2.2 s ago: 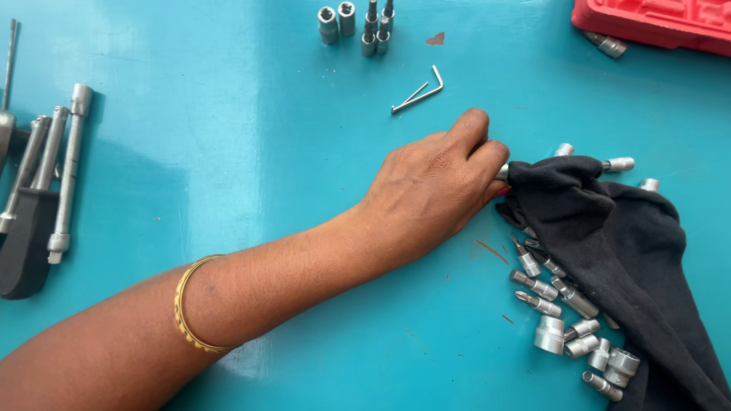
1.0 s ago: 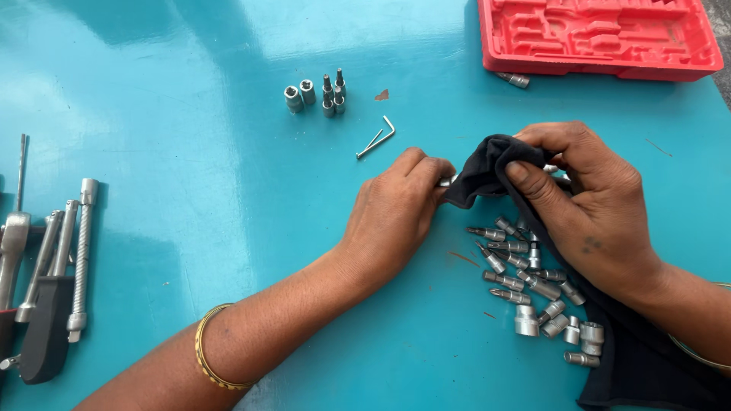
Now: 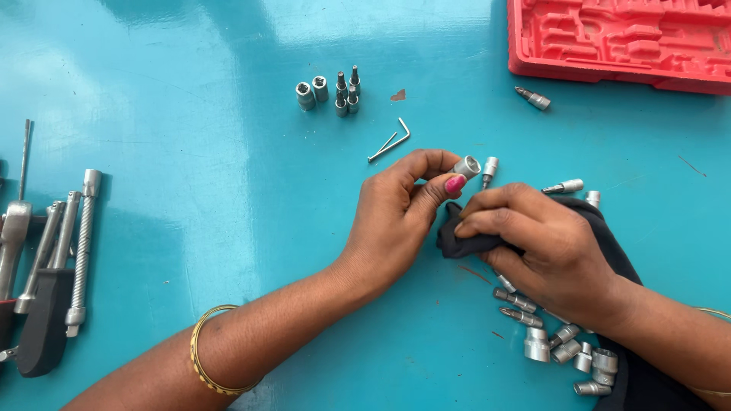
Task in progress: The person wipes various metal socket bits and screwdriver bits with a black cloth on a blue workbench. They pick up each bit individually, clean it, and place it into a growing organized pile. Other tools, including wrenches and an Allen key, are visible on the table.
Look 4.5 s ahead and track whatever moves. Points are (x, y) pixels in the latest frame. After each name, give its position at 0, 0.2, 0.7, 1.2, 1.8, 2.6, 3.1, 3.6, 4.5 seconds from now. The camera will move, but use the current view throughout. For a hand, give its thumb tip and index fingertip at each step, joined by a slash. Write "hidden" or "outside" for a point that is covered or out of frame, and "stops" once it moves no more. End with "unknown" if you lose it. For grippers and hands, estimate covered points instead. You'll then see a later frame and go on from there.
black cloth: (548, 234) (534, 213) (534, 212) (528, 219) (529, 215) (535, 213) (533, 212) (538, 211) (524, 222)
silver star socket: (466, 169) (478, 170) (485, 190) (474, 181) (472, 174) (481, 192) (493, 202) (489, 201) (404, 107)
left hand: (458, 178)/(463, 168) (472, 183)/(475, 171) (488, 204)/(484, 198) (470, 186)/(474, 170) (464, 181)/(470, 163) (485, 203)/(471, 209) (492, 206)/(475, 203) (485, 220)/(470, 192) (413, 121)/(414, 88)
right hand: (483, 244)/(478, 219) (498, 225)/(512, 197) (504, 218)/(513, 187) (487, 228)/(486, 202) (490, 215)/(495, 191) (494, 219)/(505, 195) (497, 221)/(501, 192) (503, 214)/(511, 188) (497, 217)/(491, 202)

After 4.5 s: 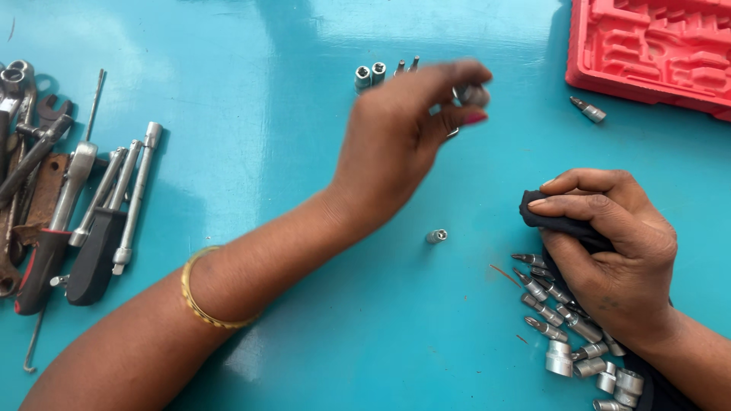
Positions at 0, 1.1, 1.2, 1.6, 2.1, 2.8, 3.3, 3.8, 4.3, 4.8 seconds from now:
black cloth: (571, 231) (571, 230) (570, 231) (572, 225) (531, 219) (568, 233) (567, 234) (567, 231) (571, 228) (554, 231)
silver star socket: (471, 96) (376, 95) (380, 96) (382, 85) stops
small silver socket: (437, 236) (437, 236) (437, 236) (437, 236) hidden hidden (527, 202) (437, 132) (367, 77) (370, 82)
left hand: (472, 113)/(479, 79) (372, 97)/(371, 95) (378, 94)/(374, 94) (405, 191)/(411, 174) (497, 207)/(510, 191) (526, 217)/(520, 209) (532, 218)/(537, 198) (399, 27)/(405, 19) (362, 75)/(361, 67) (407, 92)/(399, 83)
right hand: (543, 221)/(540, 205) (538, 224)/(544, 209) (538, 224)/(544, 209) (536, 216)/(544, 204) (506, 241)/(501, 212) (526, 238)/(552, 209) (539, 226)/(560, 215) (537, 222)/(550, 202) (537, 219)/(551, 200) (514, 229)/(528, 204)

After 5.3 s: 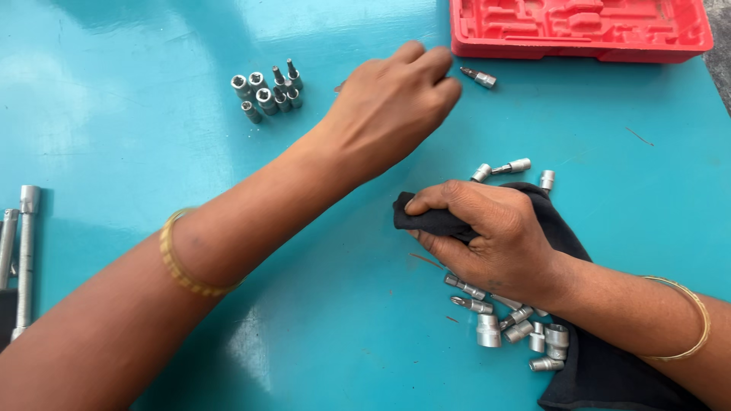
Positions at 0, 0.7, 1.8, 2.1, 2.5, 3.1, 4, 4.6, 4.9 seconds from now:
black cloth: (571, 268) (551, 281) (524, 280) (520, 279) (494, 252) (487, 253) (573, 263) (645, 283) (643, 280)
dark-tipped bit socket: (480, 78) (410, 170) (421, 195) (424, 201) (408, 156) (269, 77) (293, 90) stops
torx bit socket: (513, 167) (513, 167) (513, 167) (513, 167) (513, 167) (513, 167) (513, 167) (513, 167) (485, 152)
left hand: (426, 105)/(429, 96) (399, 183)/(405, 164) (426, 208)/(420, 197) (426, 205)/(424, 192) (386, 152)/(391, 146) (269, 68)/(269, 56) (380, 161)/(389, 159) (403, 178)/(410, 169) (416, 188)/(426, 156)
right hand: (414, 238)/(414, 209) (439, 198)/(459, 167) (447, 207)/(449, 190) (443, 214)/(452, 198) (449, 196)/(459, 172) (445, 195)/(454, 176) (512, 130)/(521, 113) (506, 169)/(525, 123) (484, 162)/(490, 139)

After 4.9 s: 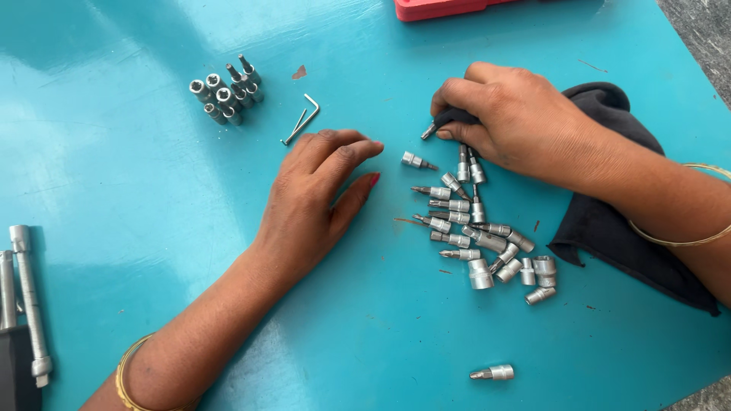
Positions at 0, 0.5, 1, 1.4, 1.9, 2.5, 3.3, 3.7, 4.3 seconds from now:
black cloth: (617, 217) (538, 237) (504, 209) (496, 205) (485, 180) (491, 183) (489, 183) (491, 183) (502, 228)
torx bit socket: (432, 130) (364, 132) (343, 136) (336, 134) hidden hidden hidden (357, 159) (354, 142)
left hand: (376, 181)/(377, 146) (388, 179)/(365, 108) (350, 150)/(340, 103) (340, 146)/(340, 115) (364, 158)/(372, 128) (348, 147)/(362, 131) (352, 150)/(361, 137) (382, 175)/(377, 158) (348, 147)/(342, 144)
right hand: (440, 137)/(441, 112) (378, 146)/(373, 129) (364, 142)/(359, 124) (360, 150)/(350, 124) (348, 171)/(349, 124) (354, 153)/(362, 128) (360, 163)/(358, 138) (366, 154)/(377, 137) (387, 130)/(403, 148)

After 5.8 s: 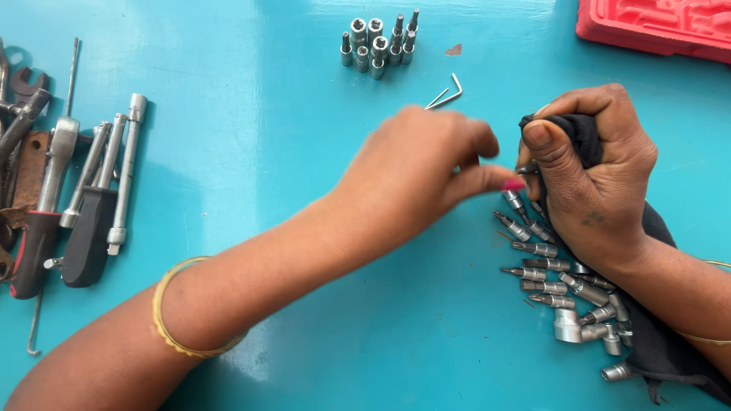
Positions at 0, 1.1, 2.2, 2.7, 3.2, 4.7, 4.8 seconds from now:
black cloth: (634, 285) (628, 288) (636, 303) (652, 304) (672, 262) (643, 291) (643, 291)
flat-tip bit socket: (529, 169) hidden hidden (357, 33) stops
Phillips bit socket: (514, 227) (514, 227) (514, 227) (526, 237) hidden (526, 125) (526, 123)
left hand: (508, 177)/(482, 156) outside/(265, 19) (387, 17)/(383, 20) (495, 247)/(508, 232) (479, 193)/(478, 179) (517, 223)/(498, 166) (516, 227)/(497, 176)
right hand: (534, 134)/(547, 127) (534, 141)/(543, 130) (571, 120)/(565, 111) (578, 114)/(563, 111) (501, 170)/(487, 134) (536, 129)/(534, 109) (535, 130)/(534, 108)

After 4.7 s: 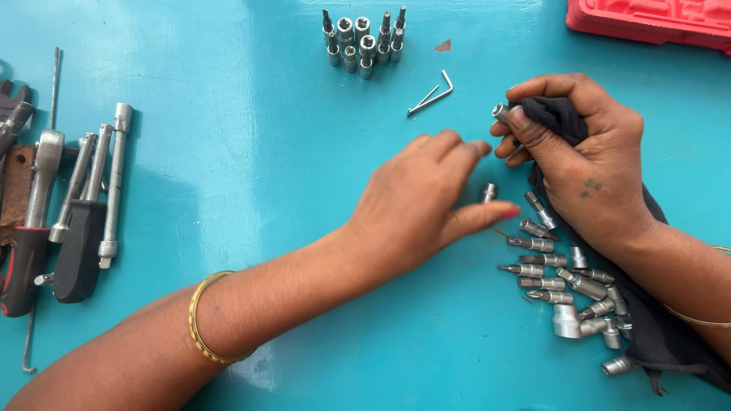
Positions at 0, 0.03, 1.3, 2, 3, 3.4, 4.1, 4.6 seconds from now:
black cloth: (623, 274) (623, 274) (634, 228) (599, 249) (594, 256) (600, 263) (609, 281) (616, 274)
Phillips bit socket: (505, 115) (505, 114) hidden hidden (496, 142) (499, 147) (510, 160) (517, 151)
silver bit socket: (489, 194) (489, 194) (463, 115) (471, 160) hidden hidden outside outside
left hand: (500, 214)/(479, 157) (499, 217)/(478, 167) (462, 123)/(459, 106) (487, 170)/(494, 137) outside/(294, 23) outside outside outside
right hand: (514, 119)/(512, 99) (514, 120)/(512, 98) (480, 174)/(484, 139) (488, 177)/(511, 131) (512, 134)/(528, 112) (516, 139)/(531, 117) (529, 154)/(546, 131) (534, 150)/(552, 121)

